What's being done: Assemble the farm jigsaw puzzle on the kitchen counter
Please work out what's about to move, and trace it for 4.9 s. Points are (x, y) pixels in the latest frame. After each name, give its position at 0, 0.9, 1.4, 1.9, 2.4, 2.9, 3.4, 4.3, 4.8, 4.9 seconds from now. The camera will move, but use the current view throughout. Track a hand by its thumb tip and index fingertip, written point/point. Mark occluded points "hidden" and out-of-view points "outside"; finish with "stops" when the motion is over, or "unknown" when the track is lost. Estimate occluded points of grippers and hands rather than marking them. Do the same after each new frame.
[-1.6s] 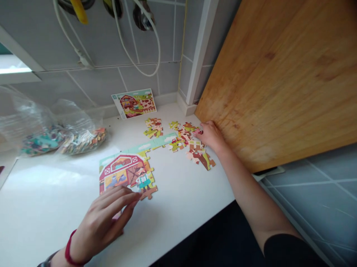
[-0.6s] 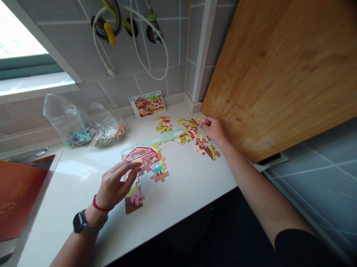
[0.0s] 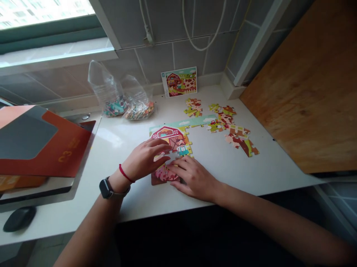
left hand: (170, 156)/(174, 149) (167, 167)/(167, 143) (167, 167)/(170, 147) (152, 132)/(160, 137) (154, 140)/(158, 156) (154, 139)/(161, 153) (158, 140)/(166, 152) (161, 141)/(169, 151) stops
right hand: (171, 183)/(166, 170) (176, 180)/(171, 175) (176, 184)/(171, 181) (186, 164)/(182, 166) (196, 145)/(193, 145) (195, 146)/(193, 146) (193, 147)/(192, 147) (191, 149)/(189, 150) (209, 136)/(206, 128) (215, 131)/(215, 123)

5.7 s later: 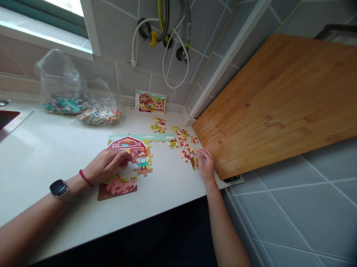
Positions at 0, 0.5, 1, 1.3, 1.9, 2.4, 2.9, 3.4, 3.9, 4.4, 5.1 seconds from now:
yellow and red puzzle piece: hidden hidden hidden hidden hidden hidden (186, 138) (188, 136) (124, 164) (124, 166) (128, 167)
white fence puzzle piece: (188, 154) (189, 154) (188, 155) (187, 156) (182, 158) stops
left hand: (126, 153)/(130, 162) (128, 155)/(132, 164) (128, 156)/(133, 164) (128, 156)/(133, 163) (129, 155)/(133, 164) (126, 152)/(131, 162) (121, 151)/(129, 161) (121, 148)/(128, 160) (118, 144)/(128, 154) (130, 154)/(129, 137) (125, 171)/(122, 138)
right hand: (200, 154)/(196, 151) (192, 161)/(194, 153) (200, 157)/(198, 154) (190, 166)/(187, 160) (192, 152)/(189, 152) (175, 140)/(174, 137) (182, 138)/(185, 133) (186, 134)/(188, 130) (126, 166)/(126, 165) (127, 168)/(129, 165) (127, 170)/(128, 168)

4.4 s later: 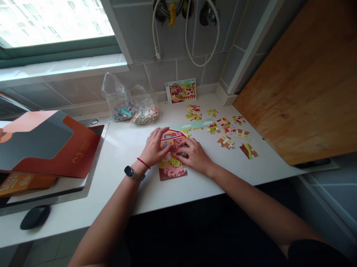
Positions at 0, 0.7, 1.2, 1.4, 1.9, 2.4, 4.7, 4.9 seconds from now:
left hand: (174, 144)/(170, 129) (173, 158)/(165, 131) (160, 135)/(162, 126) (162, 136)/(163, 123) (182, 153)/(181, 138) (182, 151)/(180, 137) (179, 152)/(179, 145) (178, 150)/(178, 143)
right hand: (175, 156)/(176, 154) (175, 158)/(175, 156) (189, 138)/(185, 136) (202, 129)/(196, 131) (200, 129)/(194, 133) (209, 126)/(201, 133) unknown

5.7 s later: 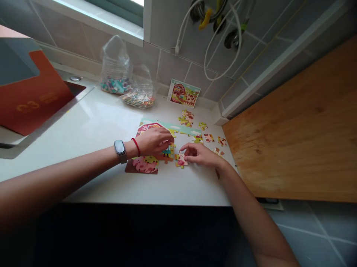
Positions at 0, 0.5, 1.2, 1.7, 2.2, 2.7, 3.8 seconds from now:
cow face puzzle piece: (181, 159) (181, 151) (180, 147) stops
left hand: (169, 143)/(172, 145) (165, 145)/(173, 145) (169, 160)/(174, 156) (169, 155)/(173, 153) (170, 159)/(179, 150) (170, 154)/(176, 145) unknown
right hand: (183, 161)/(179, 153) (184, 148)/(180, 145) (180, 150)/(178, 143) (180, 149)/(175, 146) (180, 149)/(176, 144) (189, 142)/(185, 139) (206, 140)/(207, 132)

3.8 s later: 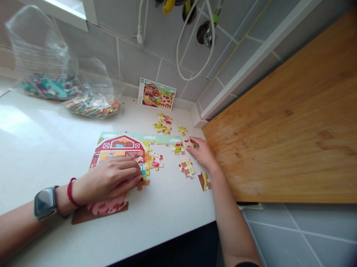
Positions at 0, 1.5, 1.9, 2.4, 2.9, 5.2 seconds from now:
brown-spotted cow body puzzle piece: (190, 144) (179, 150) (164, 167) (169, 163) (174, 149) (186, 167)
right hand: (187, 147)/(187, 137) (181, 146)/(181, 141) (167, 161)/(164, 152) (170, 157)/(169, 152) (179, 145)/(180, 143) (184, 178)/(184, 167)

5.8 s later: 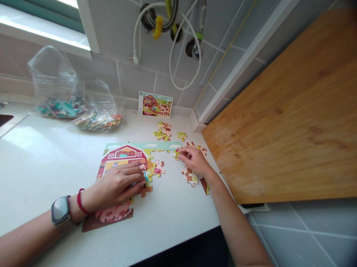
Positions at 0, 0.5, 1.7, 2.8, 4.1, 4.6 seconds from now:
green grass puzzle piece: (159, 135) (159, 135) (161, 134) (158, 181) stops
left hand: (143, 183)/(143, 188) (142, 182)/(139, 189) (138, 172)/(138, 179) (144, 191)/(152, 186) stops
right hand: (178, 156)/(177, 155) (164, 142)/(166, 133) (161, 140)/(168, 131) (157, 177)/(156, 174) (162, 169)/(166, 169) (163, 169)/(164, 169)

